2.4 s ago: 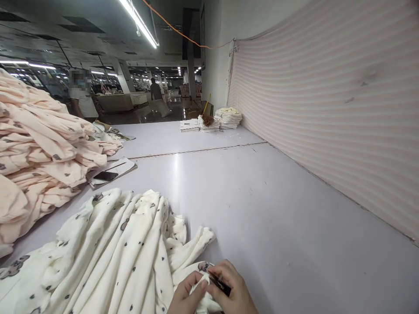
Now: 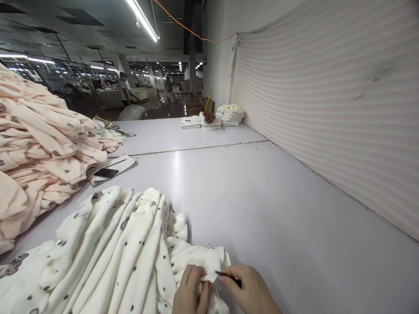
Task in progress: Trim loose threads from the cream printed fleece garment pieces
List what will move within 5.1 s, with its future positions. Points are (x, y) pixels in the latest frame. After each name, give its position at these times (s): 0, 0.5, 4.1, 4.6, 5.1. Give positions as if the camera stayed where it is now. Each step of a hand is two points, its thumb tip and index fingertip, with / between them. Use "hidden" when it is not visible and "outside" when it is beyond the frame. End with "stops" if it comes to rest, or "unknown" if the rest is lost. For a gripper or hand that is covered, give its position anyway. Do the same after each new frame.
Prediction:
black thread snips: (229, 278) (221, 269) (198, 290) (196, 281) (194, 273)
bunch of cream printed fleece garments: (144, 255) (141, 256) (129, 306) outside outside
right hand: (225, 276)/(221, 284) (217, 269)/(214, 265) (195, 289)/(194, 275) (196, 268)/(195, 258) (187, 271)/(188, 265)

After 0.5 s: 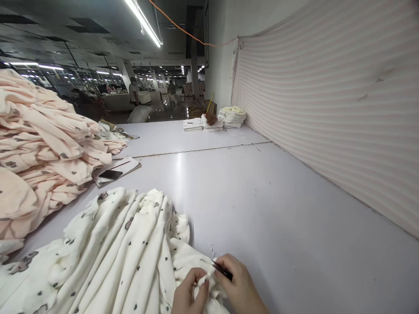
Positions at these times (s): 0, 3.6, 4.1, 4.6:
black thread snips: (223, 270) (200, 292) (198, 283) (196, 274)
bunch of cream printed fleece garments: (144, 256) (132, 307) outside outside
right hand: (219, 270)/(215, 267) (197, 291)/(196, 277) (198, 269)/(197, 259) (190, 273)/(190, 266)

